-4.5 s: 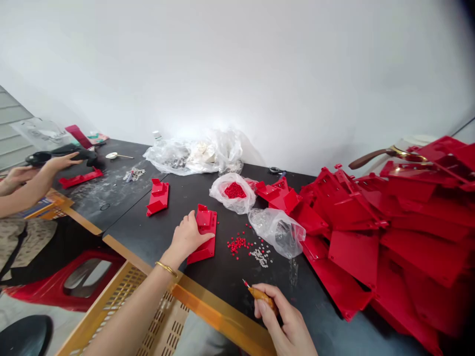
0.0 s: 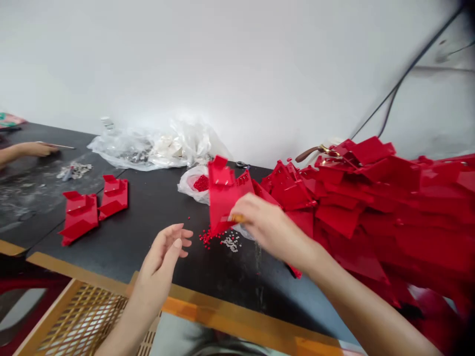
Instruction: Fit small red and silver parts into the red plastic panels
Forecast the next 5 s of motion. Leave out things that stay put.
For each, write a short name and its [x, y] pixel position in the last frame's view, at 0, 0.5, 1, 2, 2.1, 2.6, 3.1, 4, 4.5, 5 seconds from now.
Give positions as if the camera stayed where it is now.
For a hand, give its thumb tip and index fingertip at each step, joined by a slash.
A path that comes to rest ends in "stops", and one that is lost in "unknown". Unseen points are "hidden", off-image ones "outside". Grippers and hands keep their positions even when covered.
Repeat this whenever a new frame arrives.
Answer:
wooden-handled awl: [237, 218] [196, 311] [261, 282] [240, 278] [239, 277] [237, 275] [232, 272] [234, 272] [235, 272] [262, 276]
red plastic panel: [223, 196] [188, 275] [191, 274] stops
small red ring: hidden hidden hidden hidden hidden hidden [218, 255] [214, 250] [220, 260] [251, 263]
left hand: [176, 237]/[178, 228] [164, 238]/[167, 229] [221, 242]/[218, 243] [220, 262]/[221, 263] [221, 264]/[222, 263] [222, 260]/[224, 257] [218, 252]/[215, 245] [215, 249]/[211, 248] [218, 258]/[220, 258] [225, 246]/[228, 249]
right hand: [241, 220]/[229, 226] [205, 308]/[200, 308] [254, 281]/[250, 277] [237, 283]/[232, 278] [236, 282]/[231, 278] [233, 280]/[228, 273] [228, 274]/[222, 268] [230, 273]/[223, 268] [232, 275]/[225, 271] [257, 276]/[253, 271]

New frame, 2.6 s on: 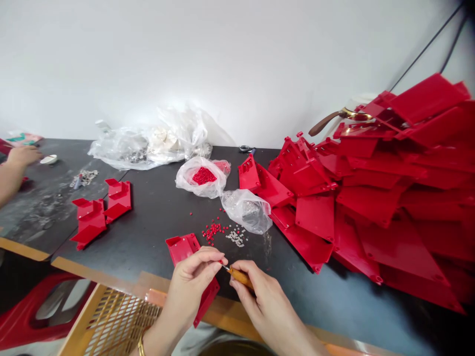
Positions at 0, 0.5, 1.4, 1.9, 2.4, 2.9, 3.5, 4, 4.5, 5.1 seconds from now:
wooden-handled awl: [240, 277] [234, 274] [236, 274] [237, 274] [271, 276] [266, 272] [252, 273] [248, 276] [218, 271] [186, 296]
red plastic panel: [193, 276] [193, 276] [193, 276] [193, 276] [193, 276] [193, 276] [193, 276] [193, 276] [193, 276] [161, 311]
small red ring: hidden [216, 257] [210, 251] [219, 262] [257, 262] [252, 260] [238, 261] hidden hidden hidden
left hand: [221, 263]/[222, 259] [214, 255]/[212, 246] [211, 251]/[208, 249] [217, 260]/[219, 260] [229, 241]/[233, 244] [234, 242]/[236, 246] [236, 254]/[230, 258] [229, 264]/[226, 260] [170, 302]/[163, 291] [157, 319]/[154, 300]
right hand: [236, 282]/[229, 275] [229, 277]/[222, 270] [231, 275]/[224, 270] [234, 278]/[225, 274] [264, 276]/[260, 271] [261, 274]/[256, 267] [246, 276]/[241, 271] [242, 278]/[237, 271] [215, 277]/[208, 270] [183, 303]/[175, 300]

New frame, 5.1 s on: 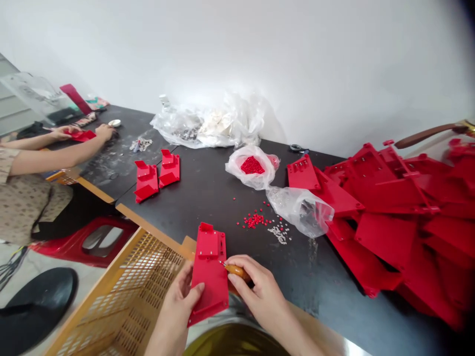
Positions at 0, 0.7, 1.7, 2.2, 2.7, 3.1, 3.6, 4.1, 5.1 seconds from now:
wooden-handled awl: [236, 270] [241, 276] [240, 267] [241, 258] [248, 260] [326, 274] [311, 252] [323, 272] [321, 293]
red plastic panel: [209, 274] [221, 278] [233, 268] [227, 259] [223, 256] [219, 246] [220, 240] stops
left hand: [207, 280]/[198, 263] [213, 293]/[224, 272] [220, 283]/[235, 260] [223, 269]/[232, 250] [223, 259]/[225, 247] [216, 252]/[209, 234] [201, 248]/[198, 235] [278, 270]/[282, 265] [288, 274]/[290, 276]
right hand: [233, 275]/[225, 269] [241, 281]/[232, 275] [254, 279]/[246, 275] [249, 263]/[246, 264] [248, 260]/[243, 257] [313, 267]/[312, 264] [306, 251]/[301, 245] [308, 264]/[307, 267] [306, 291]/[309, 285]

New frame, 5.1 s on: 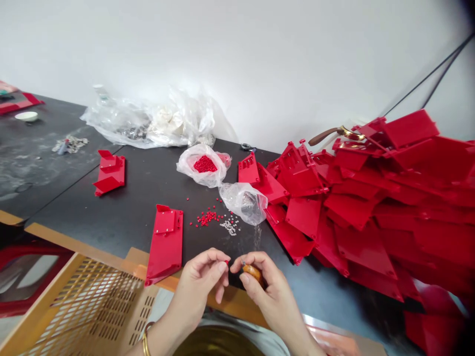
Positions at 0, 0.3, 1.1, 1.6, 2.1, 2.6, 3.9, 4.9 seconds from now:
wooden-handled awl: [252, 272] [248, 276] [248, 279] [244, 279] [229, 271] [185, 239] hidden hidden
red plastic panel: [165, 244] [165, 244] [165, 244] [165, 244] [165, 244] [168, 242] [167, 239] [149, 238]
small red ring: [226, 262] [223, 265] [225, 267] [226, 268] [213, 263] hidden hidden hidden
left hand: [227, 262]/[230, 264] [225, 263]/[225, 263] [227, 267]/[232, 265] [228, 267]/[228, 260] [182, 273]/[185, 258] [163, 251]/[147, 230] [155, 247]/[159, 233] [131, 250]/[137, 232]
right hand: [241, 274]/[243, 268] [240, 279]/[236, 275] [239, 280]/[233, 277] [235, 279]/[230, 274] [224, 272]/[217, 265] [181, 242]/[176, 240] [175, 236]/[172, 240] [168, 246]/[158, 248]

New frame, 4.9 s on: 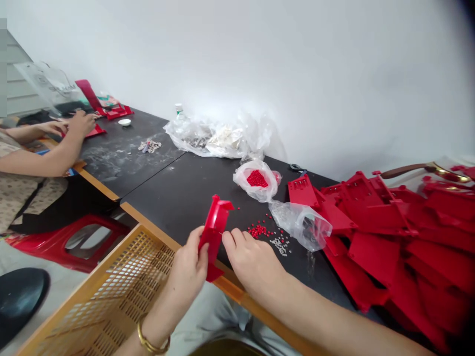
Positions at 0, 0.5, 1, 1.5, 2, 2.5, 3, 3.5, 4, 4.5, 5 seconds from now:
wooden-handled awl: hidden [292, 271] [323, 195] [315, 191] [236, 299] [315, 269] [321, 275] [321, 275] [332, 278] [328, 290] [325, 292]
red plastic panel: [214, 236] [168, 191] [168, 186] stops
red plastic panel: [302, 193] [302, 193] [307, 191] [301, 171] [226, 247] [226, 238] stops
left hand: [206, 243]/[208, 229] [166, 195]/[167, 192] unknown
right hand: [237, 249]/[227, 248] [289, 270]/[283, 265] [324, 199]/[326, 199] [318, 196]/[315, 192] [239, 295]/[241, 294] [311, 267]/[305, 263] [318, 275]/[310, 268] [319, 276]/[311, 269] [327, 279]/[319, 270] [323, 293]/[313, 277] [320, 294]/[308, 279]

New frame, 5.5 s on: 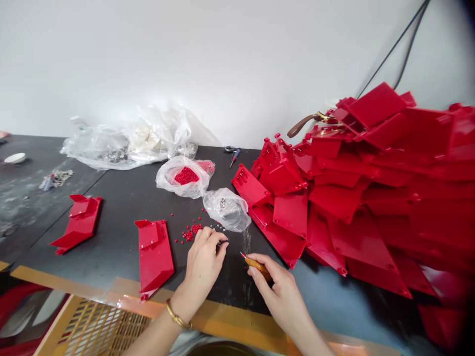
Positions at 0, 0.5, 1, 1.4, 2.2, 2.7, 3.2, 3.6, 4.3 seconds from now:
wooden-handled awl: [257, 266] [254, 263] [257, 263] [247, 265] [237, 270] [207, 266] [161, 260] [152, 271] [148, 281]
red plastic panel: [155, 256] [155, 256] [155, 256] [155, 256] [155, 256] [156, 255] [149, 258] [143, 273] [151, 275]
small red ring: [244, 256] [243, 255] [245, 254] [233, 255] hidden hidden hidden hidden hidden
left hand: [222, 243]/[225, 241] [223, 239]/[227, 242] [228, 238]/[230, 242] [229, 240]/[229, 248] [225, 257]/[223, 256] [141, 267]/[139, 255] [140, 264]/[137, 252] [126, 282]/[136, 264] [125, 296]/[144, 271]
right hand: [253, 267]/[246, 260] [251, 265]/[245, 258] [252, 266]/[246, 259] [243, 269]/[236, 260] [230, 273]/[222, 266] [200, 269]/[195, 264] [153, 260]/[154, 259] [146, 277]/[140, 274] [157, 286]/[153, 289]

